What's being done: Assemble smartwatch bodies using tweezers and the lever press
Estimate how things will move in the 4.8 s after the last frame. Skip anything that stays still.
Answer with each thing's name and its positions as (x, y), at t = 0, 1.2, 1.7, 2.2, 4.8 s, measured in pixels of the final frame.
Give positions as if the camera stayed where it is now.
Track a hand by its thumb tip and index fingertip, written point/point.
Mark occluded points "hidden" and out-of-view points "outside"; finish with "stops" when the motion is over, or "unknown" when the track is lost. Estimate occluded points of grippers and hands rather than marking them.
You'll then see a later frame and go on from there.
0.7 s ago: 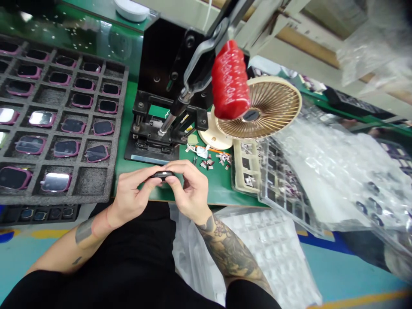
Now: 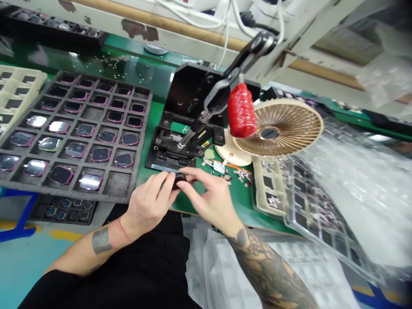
black smartwatch body: (179, 179) (47, 163) (147, 165) hidden hidden
small white block: hidden (167, 151) (172, 152) (192, 171) (145, 96)
black tweezers: hidden (207, 182) (207, 182) hidden (211, 190)
left hand: (176, 190)/(179, 174) (65, 163)/(48, 153) (142, 171)/(148, 159) (164, 158)/(169, 156) unknown

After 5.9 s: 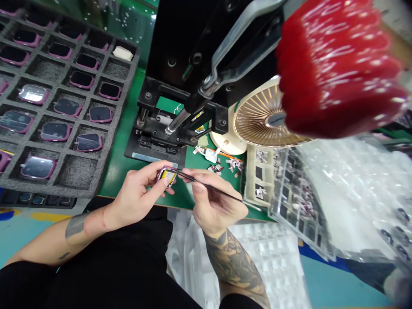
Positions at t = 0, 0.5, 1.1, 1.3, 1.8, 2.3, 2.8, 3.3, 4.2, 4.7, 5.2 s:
purple smartwatch body with yellow battery: (167, 177) (167, 177) (167, 177) (166, 177) (164, 172) (156, 172) (163, 177) (170, 184) (174, 178) (169, 180) (171, 186)
black tweezers: (209, 186) (209, 194) (210, 185) (205, 175) (211, 180) outside outside (194, 178) stops
left hand: (171, 179)/(175, 167) (170, 179)/(175, 163) (170, 180)/(175, 165) (170, 179)/(174, 165) (167, 171)/(169, 158) (164, 169)/(159, 160) (173, 179)/(165, 164) (179, 189)/(174, 179) (178, 179)/(176, 172) (172, 185)/(170, 167) (173, 192)/(175, 175)
right hand: (189, 181)/(191, 177) (186, 185)/(187, 181) (191, 178)/(193, 174) (193, 176)/(191, 172) (200, 177)/(198, 173) outside outside (206, 187)/(200, 178) (221, 177)/(215, 170) (312, 210)/(303, 198) (315, 211)/(302, 203)

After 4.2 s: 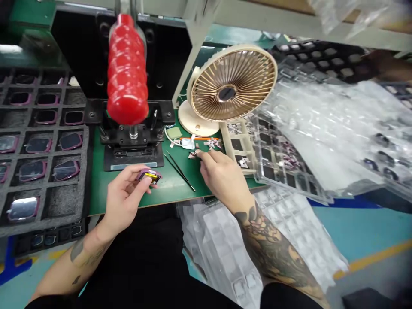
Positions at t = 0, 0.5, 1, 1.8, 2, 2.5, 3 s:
purple smartwatch body with yellow battery: (149, 177) (150, 181) (153, 186) (154, 184) (152, 180) stops
tiny SIM card holder: hidden hidden hidden hidden (285, 164) (165, 173) (157, 177)
left hand: (151, 177)/(150, 171) (152, 183)/(147, 168) (155, 190)/(154, 174) (155, 183)/(155, 175) (154, 182)/(156, 175) (154, 181)/(154, 171) (156, 183)/(158, 176)
right hand: (201, 161)/(194, 157) (279, 164)/(269, 155) (295, 163)/(283, 159) (298, 158)/(294, 152) (287, 160)/(280, 156) (164, 172)/(163, 172) (157, 176)/(157, 178)

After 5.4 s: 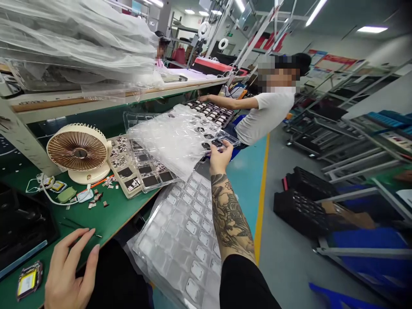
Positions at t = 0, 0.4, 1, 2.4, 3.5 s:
clear plastic tray with foam sheet: (177, 137) (177, 137) (173, 132) (64, 18) (45, 3)
left hand: (95, 243)/(96, 229) (111, 241)/(113, 226) (158, 157)/(162, 148) (88, 101)/(62, 59) (53, 82)/outside

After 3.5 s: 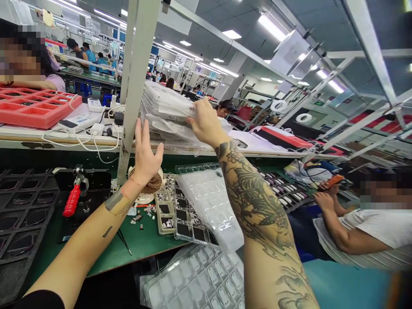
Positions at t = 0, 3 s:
left hand: (158, 144)/(148, 120) (167, 246)/(166, 251)
right hand: (188, 119)/(188, 110) outside

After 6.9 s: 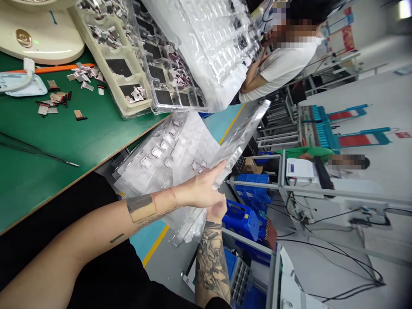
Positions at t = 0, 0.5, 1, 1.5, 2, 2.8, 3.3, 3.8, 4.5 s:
clear plastic tray of white watch parts: (225, 163) (221, 171) (182, 177) (177, 182) (178, 178) (184, 186) (207, 202) (272, 192) (232, 57)
left hand: (221, 195)/(225, 161) (222, 205)/(222, 164) (168, 174)/(176, 148) (153, 173)/(163, 145) (154, 162)/(158, 144) (174, 169)/(182, 151) (202, 179)/(212, 158) unknown
right hand: (211, 186)/(211, 184) (224, 193)/(213, 188) (219, 190)/(211, 184) (211, 182)/(209, 178) (214, 184)/(212, 182) (209, 193)/(213, 190) (235, 211)/(241, 206) (351, 206)/(357, 190) outside/(261, 6)

